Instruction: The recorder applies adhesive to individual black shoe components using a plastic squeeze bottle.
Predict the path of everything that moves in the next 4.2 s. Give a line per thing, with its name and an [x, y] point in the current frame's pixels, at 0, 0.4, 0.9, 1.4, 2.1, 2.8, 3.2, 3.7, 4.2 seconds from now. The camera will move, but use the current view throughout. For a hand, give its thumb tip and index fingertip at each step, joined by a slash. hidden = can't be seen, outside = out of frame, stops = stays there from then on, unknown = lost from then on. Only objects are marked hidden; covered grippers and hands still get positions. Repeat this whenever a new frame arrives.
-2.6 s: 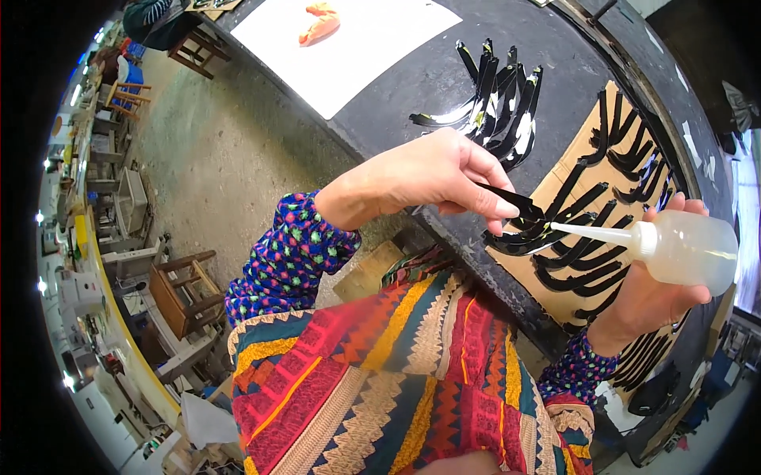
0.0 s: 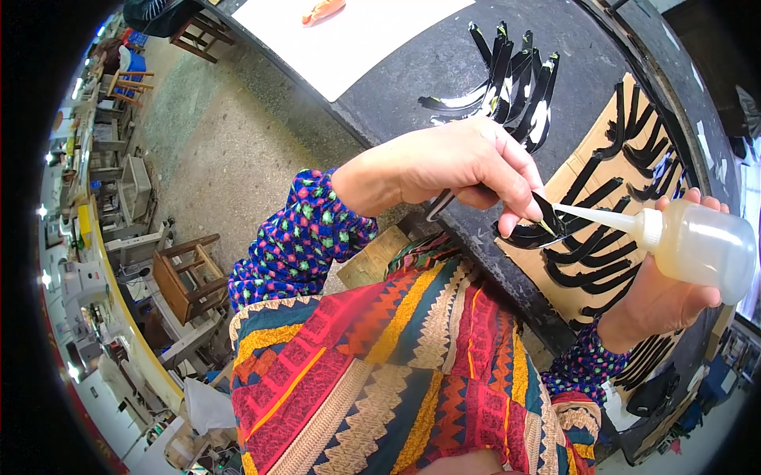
translucent plastic squeeze bottle: [697, 243] [694, 245] [692, 248] [690, 254] [688, 245] [679, 261] [673, 273] [641, 378] [614, 414]
curved glossy black shoe strip: hidden [487, 189] [488, 186] [491, 184] [500, 187] [501, 189] [513, 204] [543, 240] [588, 330]

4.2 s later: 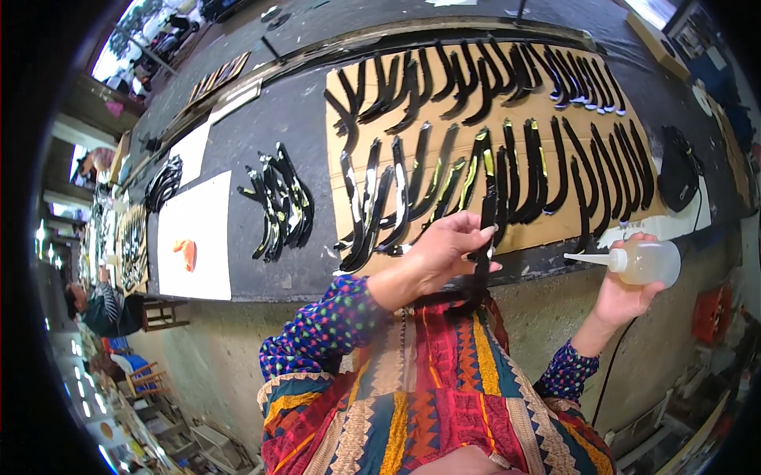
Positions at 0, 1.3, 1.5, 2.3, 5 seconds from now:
translucent plastic squeeze bottle: [643, 261] [630, 230] [586, 194] [461, 154] [291, 157]
curved glossy black shoe strip: hidden hidden [256, 224] [258, 237] [244, 310]
left hand: [488, 228]/[491, 228] [325, 178]/[317, 174] [254, 200]/[244, 208] [251, 206]/[248, 200] [249, 304]/[263, 295]
right hand: [662, 289]/[655, 239] [653, 250]/[640, 201] [622, 215]/[599, 161] [503, 163]/[463, 109] [249, 211]/[296, 76]

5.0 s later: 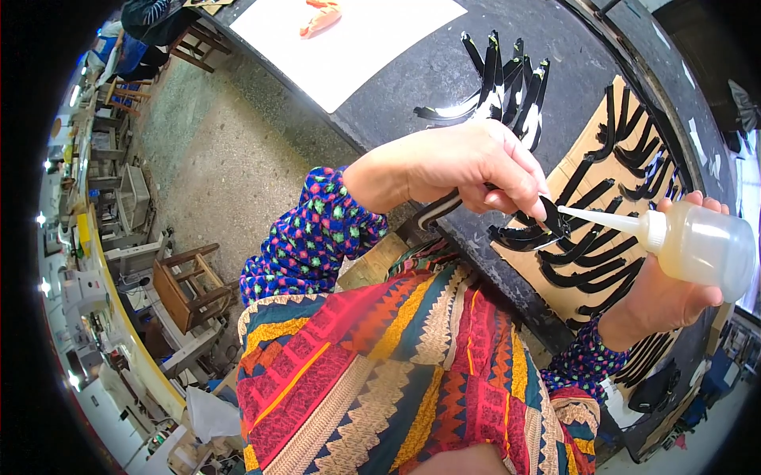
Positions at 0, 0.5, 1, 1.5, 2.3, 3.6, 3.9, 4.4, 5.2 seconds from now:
translucent plastic squeeze bottle: [697, 245] [696, 246] [694, 255] [697, 244] [695, 239] [691, 241] [692, 234] [676, 177] [678, 270]
curved glossy black shoe strip: [487, 190] [487, 184] [494, 180] [498, 182] [502, 178] [505, 166] [498, 156] [430, 160] [462, 235]
left hand: [534, 214]/[541, 215] [536, 206]/[541, 208] [539, 201]/[546, 203] [545, 208]/[550, 210] [546, 205]/[553, 207] [549, 189]/[552, 192] [540, 177]/[545, 181] [493, 163]/[494, 170] [503, 219]/[510, 215]
right hand: [714, 301]/[719, 207] [717, 304]/[718, 206] [711, 313]/[715, 213] [719, 296]/[717, 206] [718, 290]/[715, 203] [713, 290]/[710, 204] [717, 282]/[709, 198] [713, 215]/[680, 136] [696, 307]/[689, 234]

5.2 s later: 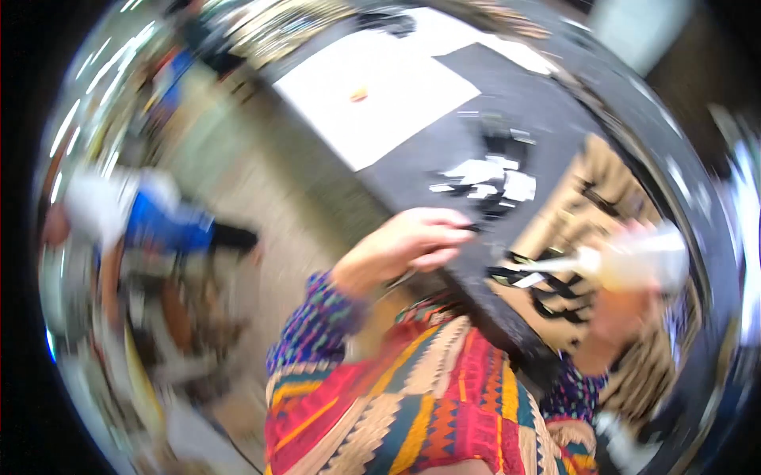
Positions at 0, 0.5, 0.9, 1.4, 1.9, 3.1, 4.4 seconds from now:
translucent plastic squeeze bottle: [636, 261] [636, 342] [634, 333] [627, 331] [621, 329] [592, 432] [625, 317]
curved glossy black shoe strip: [428, 252] [535, 235] [555, 250] [513, 212] [526, 256] [586, 357] hidden
left hand: [459, 237]/[467, 235] [561, 207]/[564, 201] [563, 223]/[569, 224] [505, 189]/[510, 186] [533, 225]/[535, 227] [602, 348]/[606, 343] [452, 159]/[453, 139]
right hand: [658, 287]/[647, 228] [641, 363]/[647, 332] [642, 350]/[649, 322] [614, 245]/[607, 221] [631, 351]/[636, 319] [586, 454]/[604, 427] [629, 338]/[633, 303]

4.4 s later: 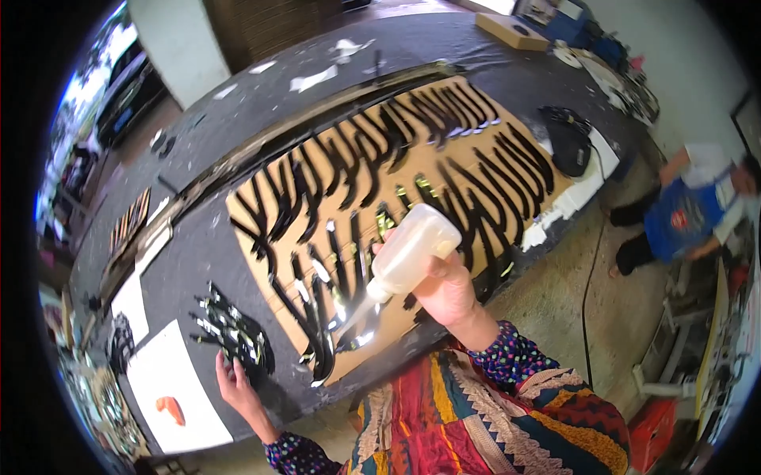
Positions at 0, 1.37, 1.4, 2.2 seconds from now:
translucent plastic squeeze bottle: [413, 251] [375, 245] [375, 245] [270, 254]
curved glossy black shoe strip: hidden [227, 335] [227, 334] [235, 408]
left hand: [234, 361]/[219, 351] [218, 317]/[210, 325] [219, 317]/[211, 325] [231, 390]/[238, 381]
right hand: [437, 260]/[408, 221] [390, 241]/[362, 217] [391, 241]/[362, 217] [269, 279]/[258, 198]

